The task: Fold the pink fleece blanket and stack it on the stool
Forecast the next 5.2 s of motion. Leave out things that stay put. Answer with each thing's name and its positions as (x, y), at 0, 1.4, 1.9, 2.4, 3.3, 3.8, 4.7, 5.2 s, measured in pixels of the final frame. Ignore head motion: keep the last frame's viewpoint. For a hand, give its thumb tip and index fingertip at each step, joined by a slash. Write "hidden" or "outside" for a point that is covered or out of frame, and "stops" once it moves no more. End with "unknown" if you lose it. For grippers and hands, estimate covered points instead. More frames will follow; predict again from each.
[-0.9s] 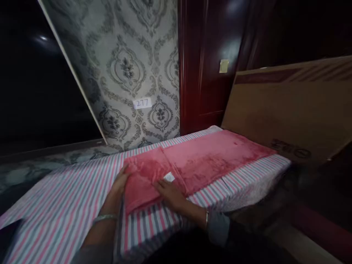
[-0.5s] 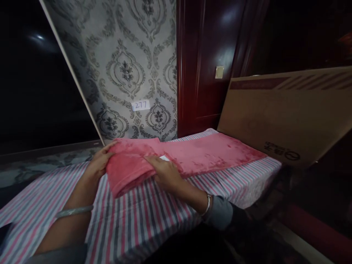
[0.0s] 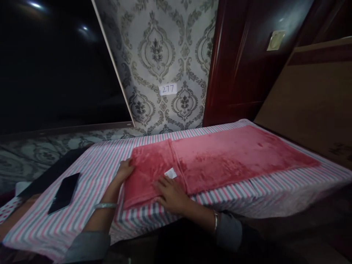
pink fleece blanket: (209, 160) (194, 157) (194, 155) (189, 158) (190, 166) (191, 169) (188, 164) (185, 163)
left hand: (134, 166)/(134, 158) (171, 156)/(173, 152) (170, 157)/(172, 149) (171, 155)/(170, 148) unknown
right hand: (156, 199)/(153, 182) (299, 153)/(294, 154) (293, 149)/(290, 150) (271, 129)/(270, 129) (237, 173)/(224, 164) (231, 180)/(218, 172) (231, 180)/(222, 169) (220, 174)/(210, 167)

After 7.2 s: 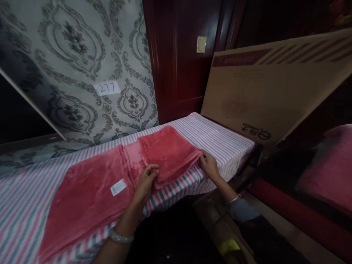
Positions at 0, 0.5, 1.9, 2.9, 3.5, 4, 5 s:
left hand: (160, 171)/(158, 168) (160, 178)/(159, 174) (159, 175)/(151, 165) (161, 181)/(162, 175) (156, 173)/(159, 172) (154, 176)/(158, 176) (157, 191)/(160, 185)
right hand: (200, 157)/(197, 150) (202, 159)/(198, 150) (170, 181)/(165, 174) (185, 163)/(180, 163) (188, 168)/(180, 166) (189, 162)/(186, 164) (173, 178)/(164, 166)

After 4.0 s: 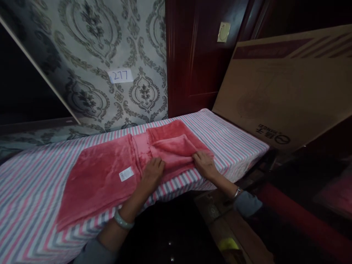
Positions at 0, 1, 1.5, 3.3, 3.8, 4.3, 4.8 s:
pink fleece blanket: (139, 163) (140, 163) (140, 164) (146, 163) (145, 163) (140, 159) (137, 160)
left hand: (160, 168)/(164, 168) (162, 181)/(166, 177) (160, 185)/(166, 179) (149, 135)/(144, 127) (150, 136)/(145, 127) (165, 155)/(160, 143) (175, 171)/(173, 155)
right hand: (196, 158)/(193, 159) (179, 171)/(172, 159) (174, 176)/(164, 169) (163, 180)/(158, 168) (163, 179)/(158, 169) (171, 161)/(171, 151) (188, 153)/(188, 144)

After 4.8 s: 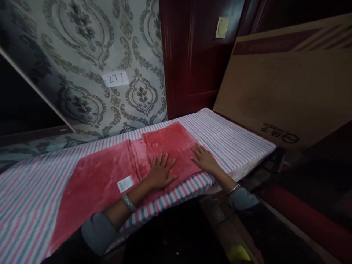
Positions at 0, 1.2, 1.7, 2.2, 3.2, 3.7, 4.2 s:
pink fleece blanket: (137, 167) (145, 169) (145, 175) (145, 172) (146, 165) (153, 161) (175, 154)
left hand: (177, 177)/(175, 160) (149, 149)/(148, 139) (153, 146)/(151, 140) unknown
right hand: (190, 157)/(190, 147) (149, 182)/(148, 166) (150, 184)/(148, 168) (150, 180)/(148, 168) unknown

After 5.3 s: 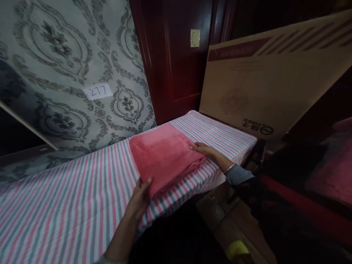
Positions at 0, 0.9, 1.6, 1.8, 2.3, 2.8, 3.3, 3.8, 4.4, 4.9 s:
pink fleece blanket: (165, 158) (129, 186) (120, 188) (109, 189) (115, 200) (118, 191) (122, 192) stops
left hand: (154, 178)/(148, 171) (78, 207)/(78, 206) (88, 198)/(77, 187) (59, 191)/(55, 180) (69, 203)/(74, 197) (69, 202)/(65, 190) (107, 184)/(99, 173) (115, 181)/(106, 173) (115, 180)/(105, 172) (119, 226)/(121, 199)

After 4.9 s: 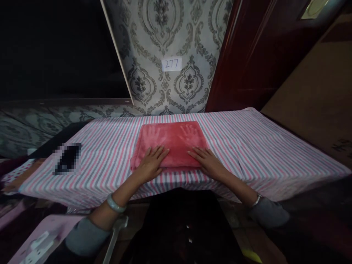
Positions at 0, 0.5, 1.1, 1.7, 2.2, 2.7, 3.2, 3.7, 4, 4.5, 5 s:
left hand: (164, 168)/(170, 152) (160, 158)/(158, 144) (161, 163)/(160, 150) (138, 165)/(135, 166) (136, 166)/(138, 169) (133, 165)/(132, 160) (150, 167)/(148, 155) (145, 162)/(146, 153) (156, 131)/(156, 126) (162, 131)/(159, 126) (159, 129)/(156, 127)
right hand: (201, 165)/(188, 153) (183, 156)/(179, 145) (172, 162)/(169, 151) (157, 151)/(155, 142) (147, 138)/(146, 130) (146, 134)/(146, 129) (141, 133)/(141, 130) (150, 125)/(151, 120) (170, 123)/(171, 122) (177, 125)/(178, 125) (187, 123)/(187, 126)

